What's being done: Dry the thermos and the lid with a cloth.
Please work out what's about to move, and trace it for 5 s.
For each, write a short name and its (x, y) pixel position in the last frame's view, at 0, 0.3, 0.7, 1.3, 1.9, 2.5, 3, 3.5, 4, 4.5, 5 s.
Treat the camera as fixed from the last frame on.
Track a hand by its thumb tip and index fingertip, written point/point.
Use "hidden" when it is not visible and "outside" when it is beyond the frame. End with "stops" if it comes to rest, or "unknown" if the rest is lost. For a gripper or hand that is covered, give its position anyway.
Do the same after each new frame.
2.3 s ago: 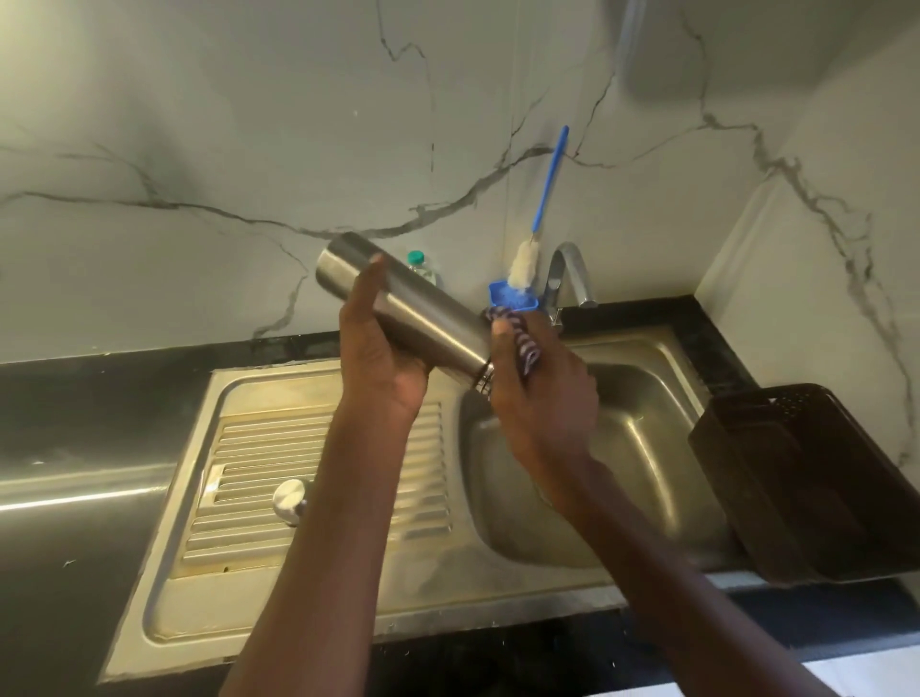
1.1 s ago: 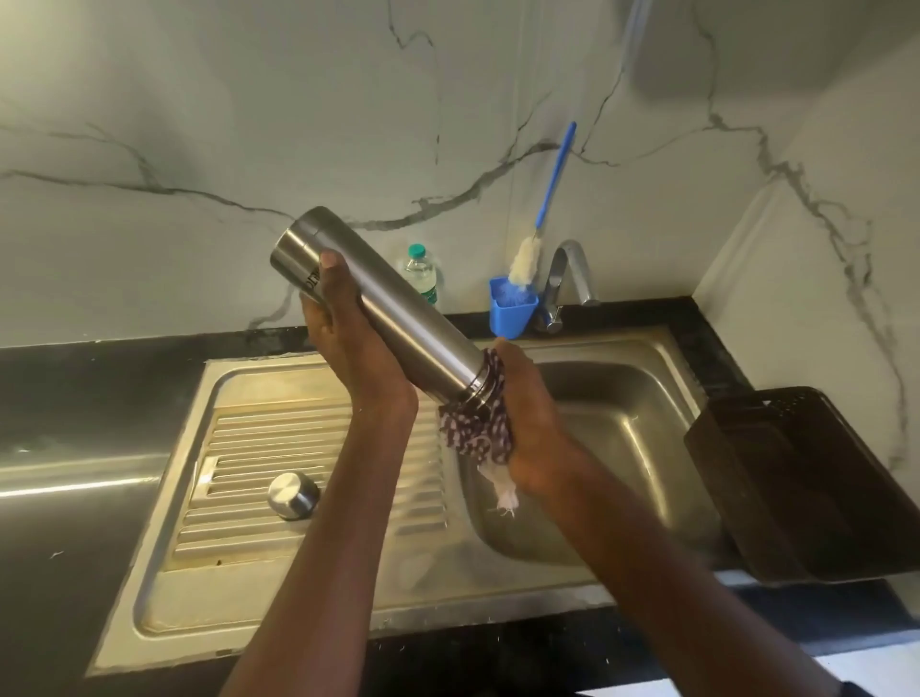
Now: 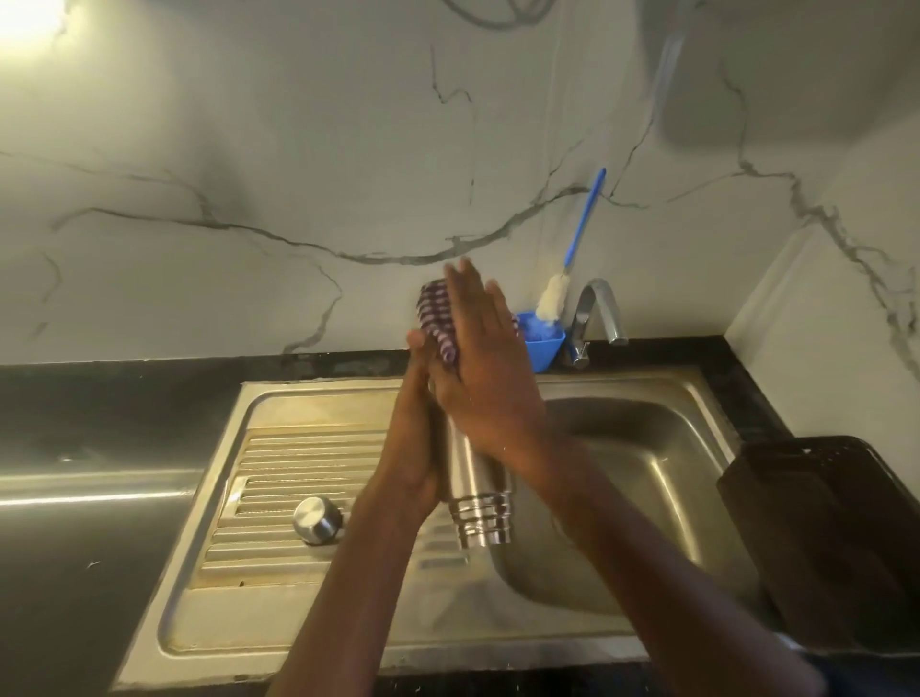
steel thermos flask: (469, 438) (415, 396) (455, 378) (470, 395) (498, 409) (548, 428) (539, 386) (537, 387) (466, 401) (393, 416) (368, 412)
purple checkered cloth: (440, 319) (419, 378) (471, 281) (490, 291) (553, 321) (594, 342) (593, 393) (617, 445) (506, 318) (456, 309) (444, 346)
left hand: (421, 341)/(483, 339) (385, 329)/(445, 337) (422, 314)/(462, 314) (435, 320)/(480, 336) (466, 330)/(502, 347) (514, 363)/(556, 378) (510, 337)/(530, 363) (546, 336)/(536, 353) (516, 405)/(485, 354) (441, 422)/(425, 372) (402, 391)/(379, 347)
right hand: (415, 331)/(454, 271) (394, 407)/(420, 328) (440, 290)/(480, 241) (466, 297)/(489, 258) (527, 313)/(522, 297) (567, 346)/(577, 306) (569, 381)/(564, 354) (581, 369)/(551, 392) (484, 322)/(500, 315) (407, 289)/(407, 322) (412, 272)/(395, 322)

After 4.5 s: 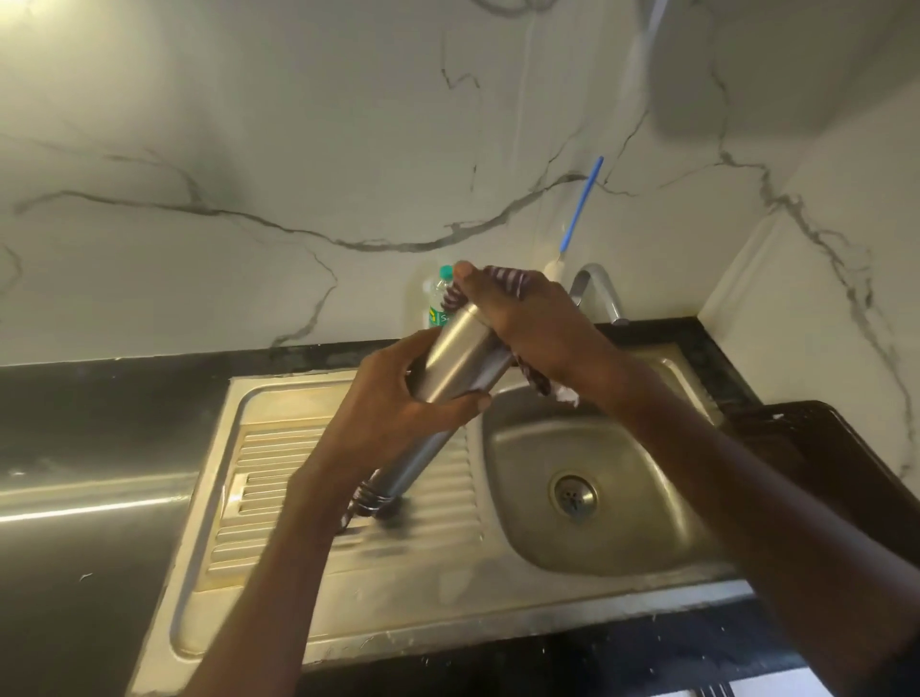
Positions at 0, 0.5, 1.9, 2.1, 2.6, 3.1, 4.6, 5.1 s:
steel thermos flask: (436, 395) (406, 392) (392, 357) (412, 352) (395, 333) (270, 397) (216, 555) (216, 555)
purple checkered cloth: (500, 287) (489, 323) (456, 412) (473, 463) (499, 391) (429, 483) (392, 498) (424, 472)
left hand: (485, 398)/(463, 351) (451, 369)/(415, 328) (399, 314)/(394, 328) (419, 302)/(416, 317) (399, 303)/(393, 308) (205, 371)/(250, 367) (292, 566)/(321, 572) (341, 507)/(314, 488)
right hand: (457, 268)/(447, 302) (459, 251)/(436, 302) (434, 370)/(418, 377) (478, 377)/(429, 422) (480, 383)/(475, 366) (409, 419)/(376, 473) (387, 478)/(389, 473) (422, 449)/(427, 445)

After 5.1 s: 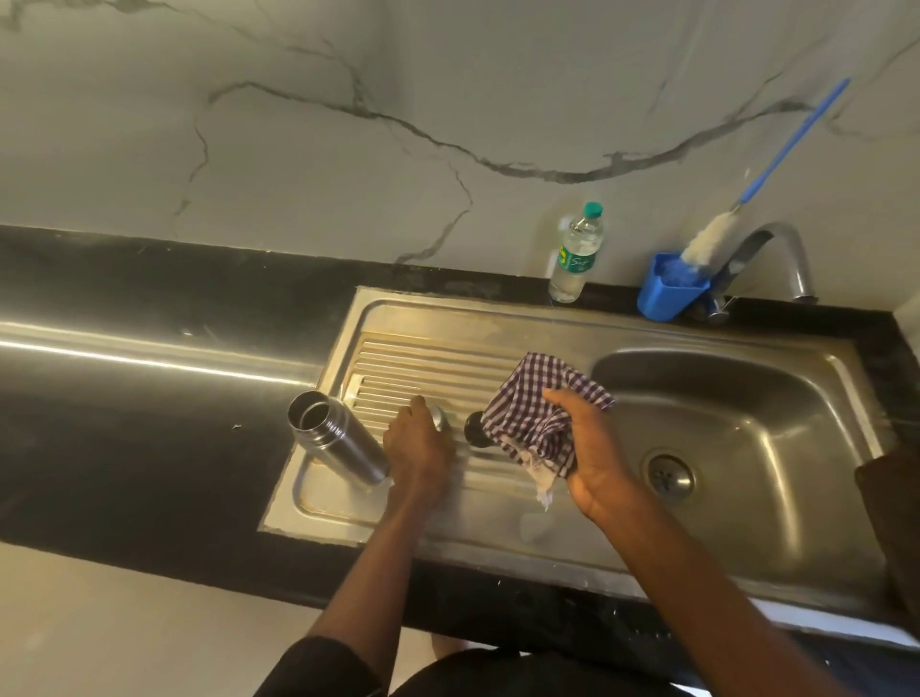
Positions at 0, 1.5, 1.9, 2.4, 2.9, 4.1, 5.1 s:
purple checkered cloth: (535, 414) (717, 399) (743, 401) (685, 399) (705, 356) (705, 350) (704, 322)
steel cup-shaped lid: (436, 420) (633, 394) (665, 421) hidden hidden hidden (730, 296)
left hand: (443, 426)/(421, 402) (638, 385)/(641, 395) (659, 420)/(659, 426) (698, 353)/(726, 391) (722, 326)/(733, 363) (695, 250)/(752, 306) (750, 241)/(739, 272)
right hand: (540, 392)/(541, 388) (729, 381)/(725, 372) (736, 398)/(746, 376) (685, 422)/(708, 352) (681, 377)/(698, 339) (683, 381)/(714, 307) (684, 355)/(736, 265)

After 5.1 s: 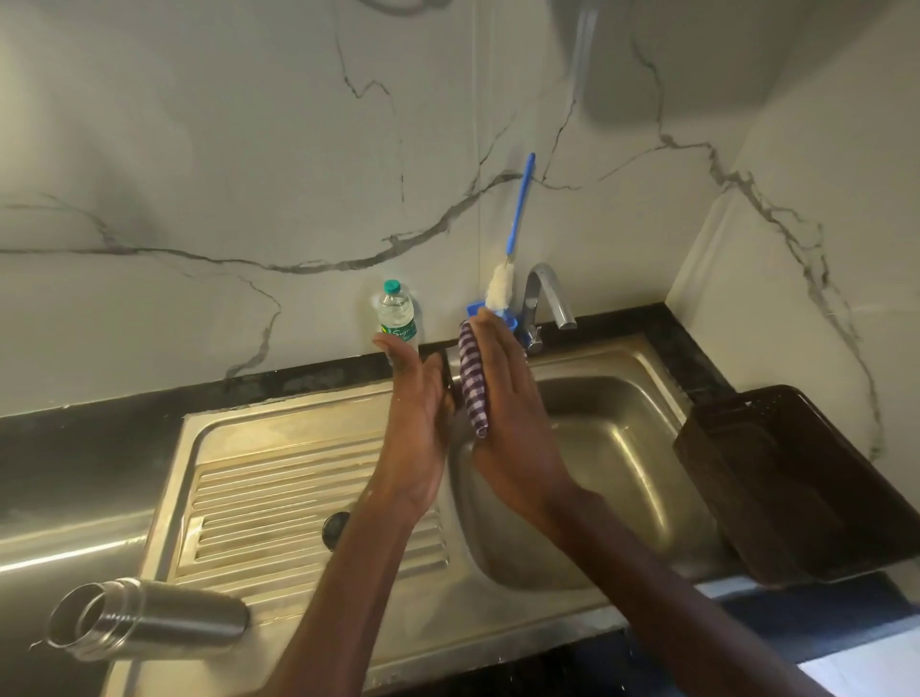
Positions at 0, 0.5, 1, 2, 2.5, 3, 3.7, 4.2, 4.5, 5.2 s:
purple checkered cloth: (473, 379) (461, 375) (475, 366) (520, 394) (515, 400) (536, 393) (505, 407) (499, 396) (500, 441) (464, 416)
steel cup-shaped lid: (451, 368) hidden hidden (468, 341) (470, 361) (452, 398) (475, 419) (458, 421) (466, 382) (448, 431)
left hand: (420, 332)/(478, 332) (437, 325)/(489, 314) (367, 311)/(478, 320) (488, 363)/(488, 340) (495, 384)/(486, 366) (375, 366)/(465, 393) (401, 354)/(500, 380) (375, 373)/(477, 388) (397, 368)/(472, 377) (377, 387)/(468, 411)
right hand: (470, 411)/(478, 326) (469, 414)/(464, 320) (473, 416)/(443, 335) (485, 410)/(454, 370) (484, 418)/(457, 389) (533, 403)/(533, 354) (508, 400)/(479, 363) (509, 402)/(461, 376) (493, 433)/(476, 409) (475, 454)/(452, 377)

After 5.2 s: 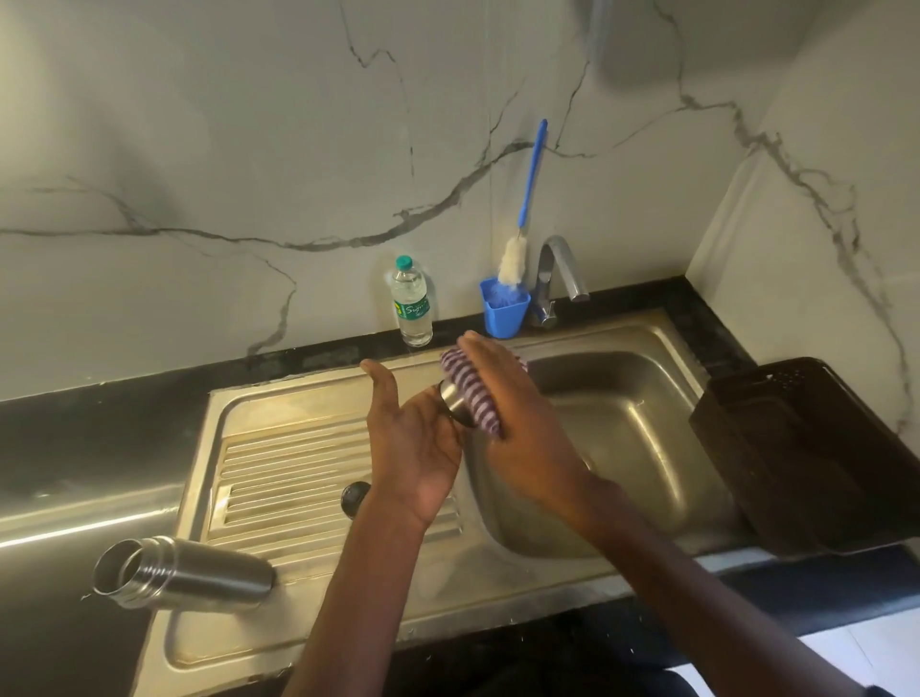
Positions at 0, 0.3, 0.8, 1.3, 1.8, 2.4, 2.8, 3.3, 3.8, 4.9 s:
purple checkered cloth: (473, 387) (471, 411) (499, 419) (485, 380) (448, 393) (400, 496) (409, 527) (394, 560) (398, 537) (507, 484)
steel cup-shaped lid: (457, 401) (456, 396) (453, 384) (427, 417) (407, 415) (314, 444) (298, 567) (286, 597) (311, 564) hidden
black thermos stopper: (355, 499) (355, 499) (355, 499) (355, 499) (355, 499) (355, 499) (355, 499) (355, 499) (355, 499) (394, 419)
left hand: (386, 357)/(477, 382) (394, 353)/(470, 366) (448, 382)/(477, 377) (369, 378)/(460, 385) (368, 381)/(445, 370) (316, 421)/(345, 412) (295, 540)/(315, 536) (299, 563)/(303, 560) (343, 572)/(316, 533) (402, 419)/(381, 410)
right hand: (484, 424)/(461, 349) (471, 453)/(444, 367) (466, 434)/(441, 403) (478, 426)/(458, 371) (443, 444)/(432, 365) (410, 525)/(373, 459) (424, 549)/(401, 516) (406, 583)/(388, 547) (374, 510)/(388, 515) (501, 463)/(510, 461)

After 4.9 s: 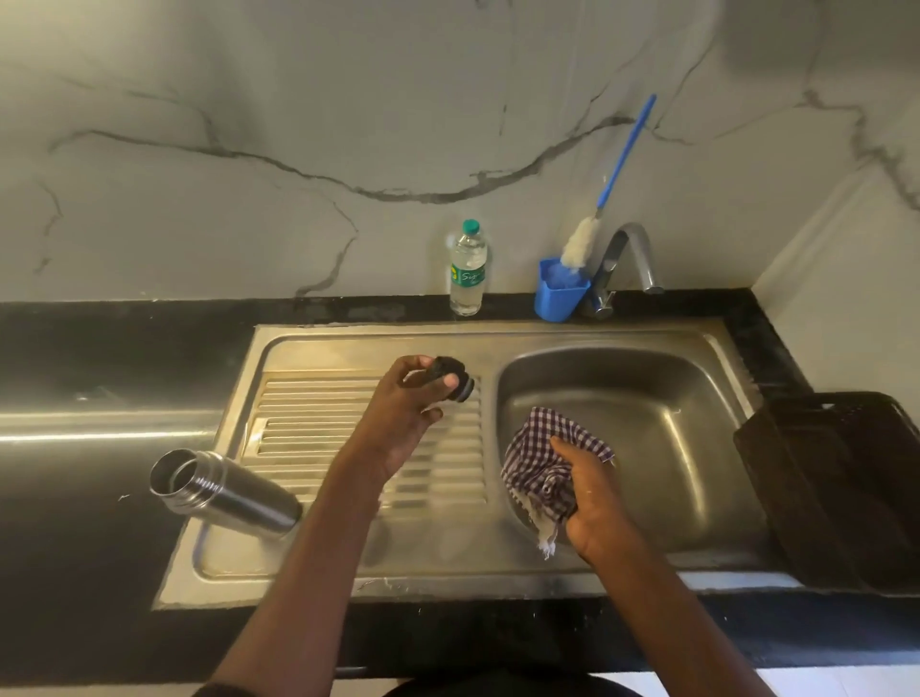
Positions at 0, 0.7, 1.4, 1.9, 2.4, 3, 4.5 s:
purple checkered cloth: (546, 464) (583, 448) (599, 452) (598, 454) (600, 441) (597, 444) (542, 419)
black thermos stopper: (450, 379) (495, 390) (494, 412) (490, 418) (516, 419) (504, 435) (516, 395)
left hand: (457, 381)/(436, 369) (501, 373)/(508, 376) (508, 412)/(499, 414) (501, 425)/(494, 427) (532, 416)/(521, 417) (520, 435)/(515, 431) (522, 404)/(520, 403)
right hand: (545, 442)/(551, 442) (583, 431)/(583, 433) (599, 436)/(595, 435) (599, 440)/(595, 438) (600, 430)/(598, 424) (595, 431)/(594, 427) (537, 440)/(544, 374)

